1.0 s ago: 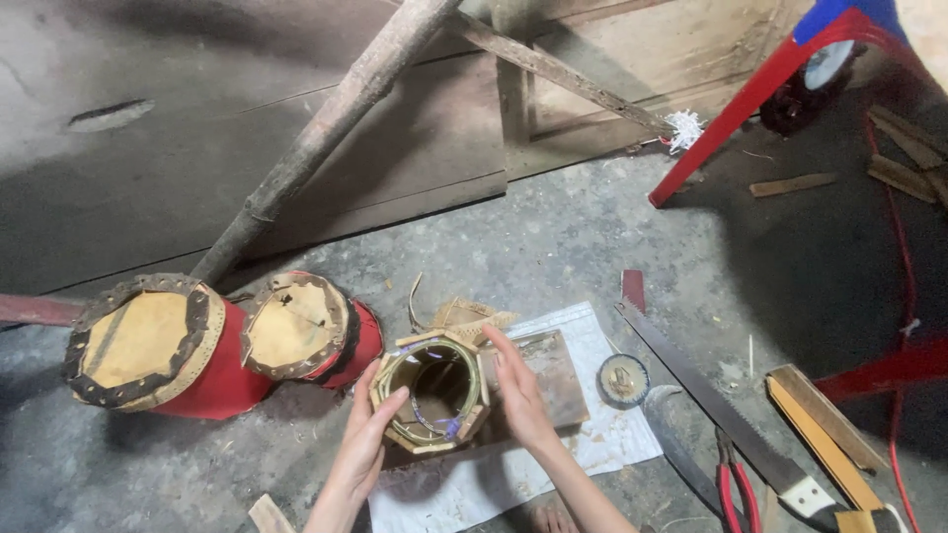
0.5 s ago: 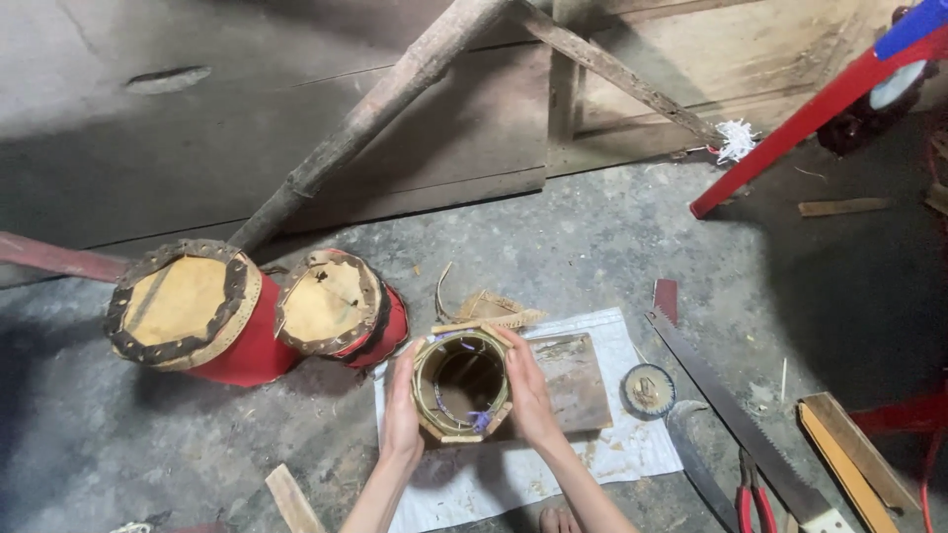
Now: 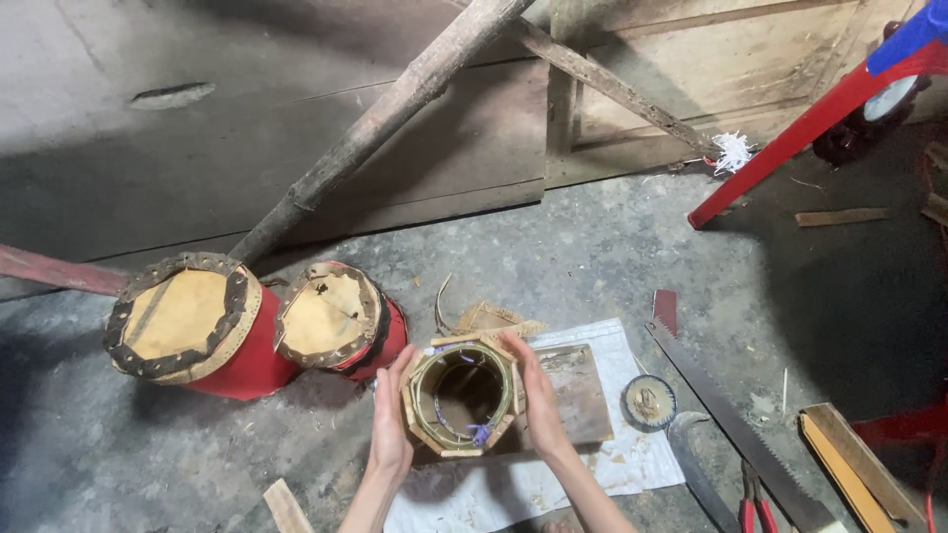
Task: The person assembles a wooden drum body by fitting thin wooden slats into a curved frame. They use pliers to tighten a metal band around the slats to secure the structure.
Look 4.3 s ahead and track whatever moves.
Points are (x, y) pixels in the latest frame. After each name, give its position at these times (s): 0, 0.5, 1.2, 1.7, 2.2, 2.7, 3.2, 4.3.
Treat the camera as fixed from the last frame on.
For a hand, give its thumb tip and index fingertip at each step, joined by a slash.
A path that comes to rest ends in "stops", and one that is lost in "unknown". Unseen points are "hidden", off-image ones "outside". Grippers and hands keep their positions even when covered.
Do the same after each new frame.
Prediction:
wooden slat drum body: (462, 395) (464, 395) (482, 399) (489, 421) (503, 445) (494, 414) stops
left hand: (384, 373)/(413, 348) (401, 376)/(431, 352) (410, 374)/(436, 346) (424, 409)/(448, 369) (421, 418)/(448, 373) (428, 402)/(453, 370) (404, 389)/(425, 356) (437, 392)/(452, 359)
right hand: (529, 359)/(502, 333) (521, 363)/(495, 340) (544, 365)/(517, 339) (524, 409)/(525, 363) (544, 431)/(538, 379) (546, 386)/(523, 360) (570, 389)/(548, 356) (555, 394)/(541, 363)

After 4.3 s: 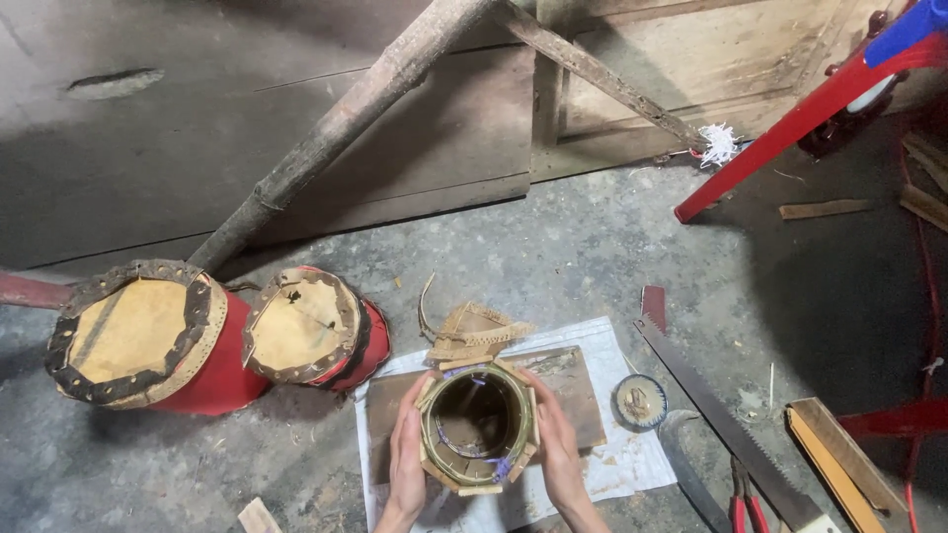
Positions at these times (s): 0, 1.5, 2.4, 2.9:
left hand: (414, 412)/(430, 374) (392, 364)/(395, 348) (421, 345)/(391, 320) (407, 353)/(394, 324)
right hand: (537, 408)/(523, 374) (519, 333)/(524, 318) (520, 332)/(525, 315) (531, 331)/(525, 320)

